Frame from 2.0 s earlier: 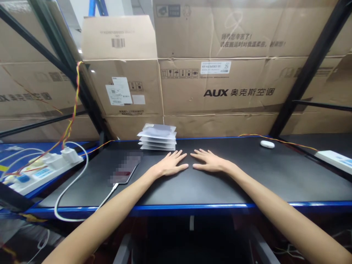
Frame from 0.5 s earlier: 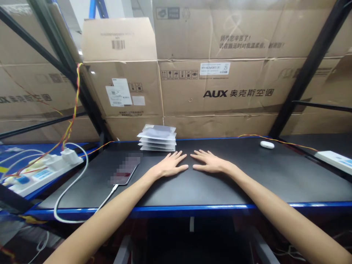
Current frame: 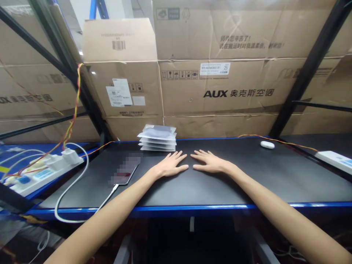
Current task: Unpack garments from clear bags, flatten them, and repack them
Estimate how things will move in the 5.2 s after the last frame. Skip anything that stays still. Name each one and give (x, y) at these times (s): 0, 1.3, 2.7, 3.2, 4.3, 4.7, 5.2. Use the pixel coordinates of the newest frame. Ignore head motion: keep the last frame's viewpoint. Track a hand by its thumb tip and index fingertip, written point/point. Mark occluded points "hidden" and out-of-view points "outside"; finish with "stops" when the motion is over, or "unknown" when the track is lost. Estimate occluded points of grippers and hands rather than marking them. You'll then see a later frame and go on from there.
frosted clear plastic bag with white label: (158, 132) (158, 132) (200, 159) (200, 158) (197, 153) (189, 151) (189, 150)

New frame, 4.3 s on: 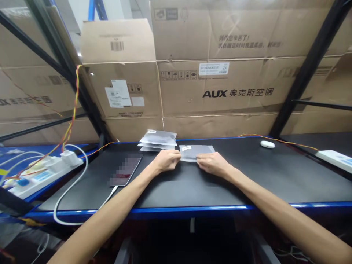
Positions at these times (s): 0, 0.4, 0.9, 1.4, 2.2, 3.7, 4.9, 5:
frosted clear plastic bag with white label: (197, 153) (189, 152) (189, 151) (190, 152) (194, 151) (203, 144) stops
left hand: (178, 159)/(179, 163) (166, 155)/(170, 157) (187, 162)/(193, 158) (188, 158)/(190, 151) (186, 163)/(194, 163) (184, 168)/(193, 165) (178, 161)/(176, 163) (186, 160)/(183, 160)

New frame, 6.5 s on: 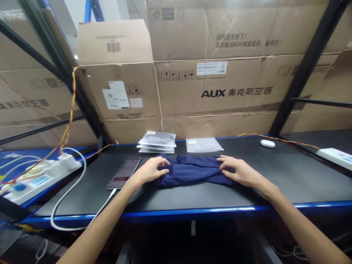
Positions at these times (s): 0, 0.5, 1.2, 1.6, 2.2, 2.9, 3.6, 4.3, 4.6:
navy blue garment: (193, 170) (189, 173) (187, 175) (189, 171) (191, 176) (194, 181) (196, 180) (196, 183) (195, 186)
left hand: (169, 170)/(170, 167) (160, 170)/(161, 173) (159, 190)/(161, 182) (155, 178)/(156, 180) (149, 196)/(158, 199) (178, 165)/(182, 162) (182, 156)/(182, 155) (184, 180)/(188, 164) (176, 164)/(182, 156)
right hand: (222, 172)/(220, 172) (232, 185)/(229, 186) (229, 189)/(227, 192) (229, 186)/(226, 187) (232, 194)/(237, 201) (224, 168)/(215, 167) (215, 150)/(215, 148) (200, 180)/(193, 164) (200, 178)/(193, 164)

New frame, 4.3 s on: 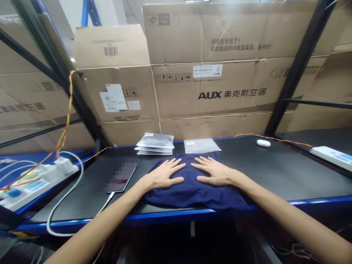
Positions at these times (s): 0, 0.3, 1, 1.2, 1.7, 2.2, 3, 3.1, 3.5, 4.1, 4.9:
frosted clear plastic bag with white label: (156, 140) (156, 140) (181, 148) (194, 159) (194, 160) (191, 161) (189, 159) stops
left hand: (182, 181)/(186, 164) (174, 166)/(180, 157) (175, 155)/(183, 145) (189, 165)/(198, 157) (167, 171)/(179, 165) (171, 170)/(173, 171) (167, 165)/(169, 169) (164, 163)/(168, 167) (163, 161)/(170, 161) (191, 167)/(191, 159) (173, 185)/(189, 186)
right hand: (198, 180)/(191, 164) (198, 178)/(191, 164) (207, 165)/(204, 160) (212, 161)/(206, 158) (212, 160)/(207, 161) (200, 163)/(194, 161) (194, 169)/(192, 168) (202, 167)/(199, 167) (211, 165)/(210, 167) (207, 167)/(205, 169) (210, 165)/(209, 165)

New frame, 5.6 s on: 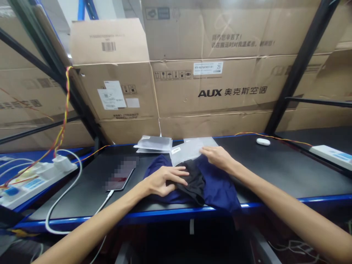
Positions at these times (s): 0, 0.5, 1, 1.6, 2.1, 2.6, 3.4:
frosted clear plastic bag with white label: (187, 151) (199, 142) (202, 143) stops
black garment: (190, 180) (189, 180) (194, 163) (196, 168) (205, 159) (212, 166) (197, 166)
left hand: (170, 185)/(188, 187) (168, 186)/(190, 175) (183, 169)/(189, 158) (177, 177)/(197, 166) (199, 168)/(198, 163) (215, 172)/(210, 165) (175, 168)/(172, 173)
right hand: (209, 153)/(202, 154) (217, 147)/(211, 146) (210, 166)/(204, 160) (218, 168)/(210, 161) (220, 163)/(212, 159) (219, 162)/(212, 157) (219, 171)/(213, 160)

